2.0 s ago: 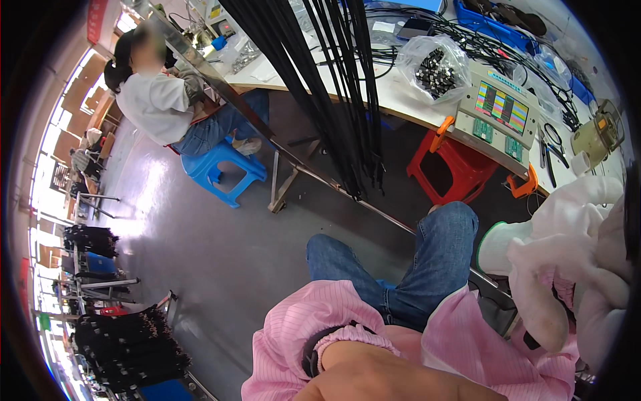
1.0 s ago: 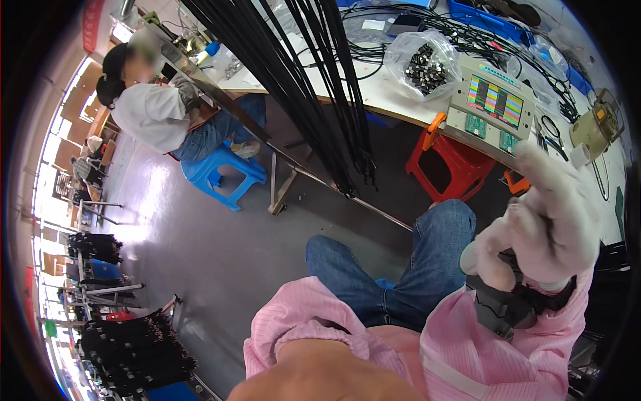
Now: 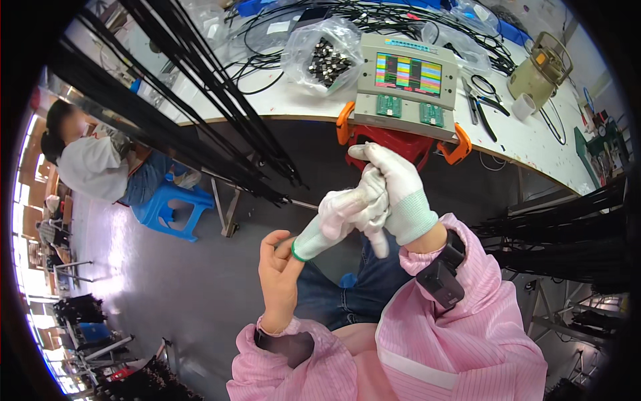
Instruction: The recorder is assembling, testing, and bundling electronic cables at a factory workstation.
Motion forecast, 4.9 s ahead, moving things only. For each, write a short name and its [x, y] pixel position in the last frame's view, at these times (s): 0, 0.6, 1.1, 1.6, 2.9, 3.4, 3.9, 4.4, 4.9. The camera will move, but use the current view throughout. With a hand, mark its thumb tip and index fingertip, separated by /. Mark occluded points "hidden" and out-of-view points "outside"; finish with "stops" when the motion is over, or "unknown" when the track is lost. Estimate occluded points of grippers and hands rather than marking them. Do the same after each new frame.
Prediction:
olive green water bottle: [537, 76] [537, 76] [537, 76] [537, 76] [537, 76] [537, 76] [542, 87] [556, 106] [371, 209]
small translucent cup: [524, 106] [524, 106] [524, 106] [524, 106] [524, 106] [546, 127] [555, 131] [568, 137] [592, 150]
left hand: [301, 256]/[292, 229] [360, 211]/[365, 201] [414, 232]/[419, 203] [338, 205]/[353, 209] [270, 179]/[270, 153] [252, 190]/[252, 172] [245, 200]/[250, 185] [373, 163]/[418, 156] [311, 221]/[371, 194]
right hand: [371, 148]/[353, 154] [452, 203]/[462, 191] [429, 211]/[442, 191] [354, 230]/[344, 211] [568, 77]/[580, 87] [542, 113]/[557, 117] [561, 62]/[559, 63] unknown

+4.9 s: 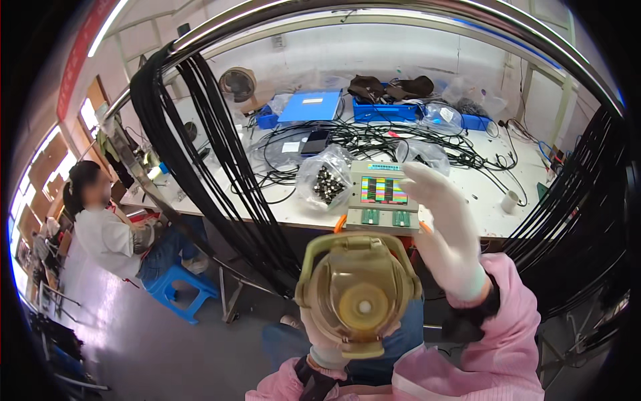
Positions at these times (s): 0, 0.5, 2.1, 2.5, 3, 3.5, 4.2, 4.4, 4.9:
olive green water bottle: [359, 293] [342, 280] [346, 313] [322, 330] [306, 325] [325, 323] [348, 298] [365, 292] [478, 183]
left hand: [315, 297]/[357, 279] [294, 299]/[324, 272] unknown
right hand: [413, 229]/[403, 202] [345, 327]/[344, 326] [383, 349]/[367, 236] [355, 376]/[364, 312] [339, 396]/[352, 322] [381, 351]/[363, 248] [401, 244]/[385, 228] [416, 222]/[396, 208] [520, 147]/[514, 149]

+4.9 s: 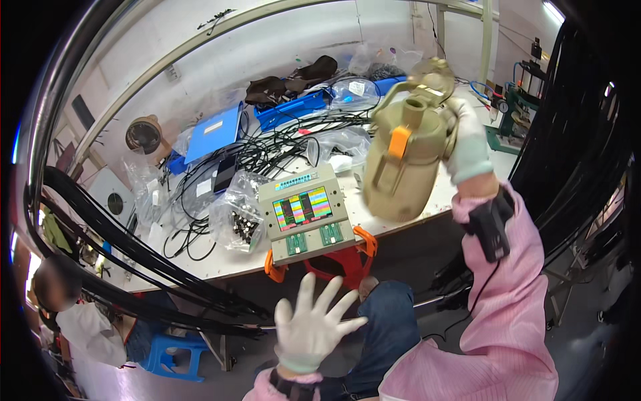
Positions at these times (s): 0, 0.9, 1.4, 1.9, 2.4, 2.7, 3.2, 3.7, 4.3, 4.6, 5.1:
olive green water bottle: [407, 158] [421, 139] stops
black braided cable: hidden hidden [35, 201] [238, 260] [180, 335] [183, 352] [174, 349] [177, 356] [177, 363] [178, 355] [175, 340]
left hand: [279, 301]/[312, 275] [138, 337]/[107, 301] unknown
right hand: [448, 99]/[441, 104] [437, 173]/[430, 163] [401, 281]/[391, 279] [345, 341]/[335, 342] [342, 323]/[336, 334] [322, 326]/[323, 334] [342, 275]/[340, 289] [339, 272]/[340, 287] [330, 253]/[328, 268] [332, 248]/[328, 262] [335, 254]/[333, 266]

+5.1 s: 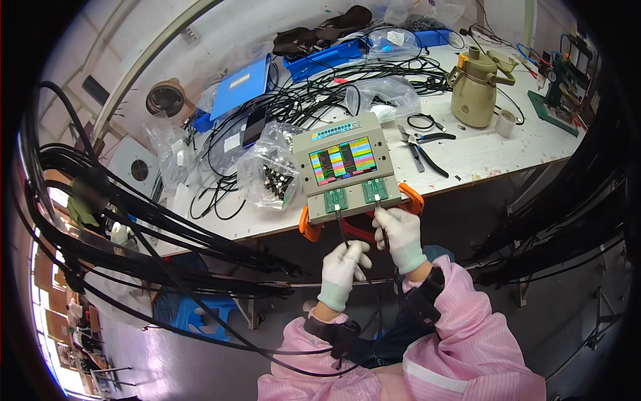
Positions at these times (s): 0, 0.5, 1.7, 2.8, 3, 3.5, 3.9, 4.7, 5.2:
black braided cable: [200, 306] [219, 255] [207, 302] [421, 281] [421, 281] [421, 281] [421, 281] [421, 281] [463, 190]
black braided cable: hidden hidden hidden [33, 188] [40, 178] [267, 200] [203, 351] [189, 337] [184, 377]
left hand: [359, 245]/[366, 252] [381, 287]/[386, 295] [352, 272]/[362, 274] unknown
right hand: [378, 211]/[375, 224] [380, 268]/[378, 275] [382, 263]/[378, 272] [481, 230]/[466, 214] [438, 238]/[422, 230] [371, 305]/[357, 307] [378, 270]/[361, 279] [402, 221]/[394, 216] [377, 208]/[368, 222]

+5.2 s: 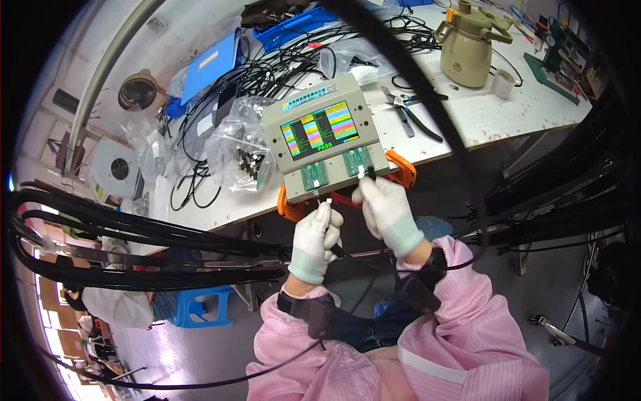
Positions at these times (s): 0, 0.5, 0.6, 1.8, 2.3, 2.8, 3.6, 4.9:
black braided cable: [461, 160] [307, 298] [311, 185] [236, 234] hidden hidden hidden hidden
black braided cable: [180, 386] [186, 379] [186, 392] [193, 342] [333, 291] [214, 134] [371, 187] [171, 269]
left hand: [322, 203]/[335, 227] [317, 194]/[334, 216] [314, 195]/[333, 215] [331, 280]/[337, 279] [346, 283]/[351, 279] [323, 278]/[332, 277] [290, 276]/[301, 269] [317, 189]/[329, 199]
right hand: [363, 184]/[354, 199] [367, 195]/[362, 219] [365, 186]/[360, 215] [359, 305]/[349, 301] unknown

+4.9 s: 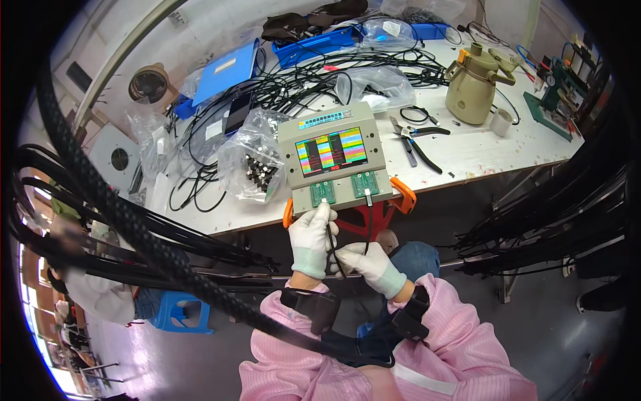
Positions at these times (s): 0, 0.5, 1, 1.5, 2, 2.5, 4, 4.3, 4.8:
black-handled wire cutters: [416, 140] [416, 140] [415, 143] [405, 178] [342, 258] [326, 255] [270, 190] [278, 186] [450, 148]
black braided cable: [170, 266] [170, 332] [175, 286] [215, 216] [452, 240] [541, 235] [453, 140] [460, 142] [323, 199]
left hand: [323, 205]/[333, 216] [323, 208]/[335, 221] [333, 246]/[341, 248] [313, 250]/[316, 249] [308, 260]/[313, 256] [293, 258]/[299, 252] [239, 219]/[252, 222] [248, 220]/[261, 219] [361, 228]/[373, 227]
right hand: [339, 253]/[333, 259] [387, 227]/[378, 230] [421, 148]/[428, 143] [401, 203]/[399, 173] [366, 279]/[342, 243] [354, 280]/[322, 247] [275, 193]/[277, 199] [281, 192]/[282, 199] [458, 154]/[460, 140]

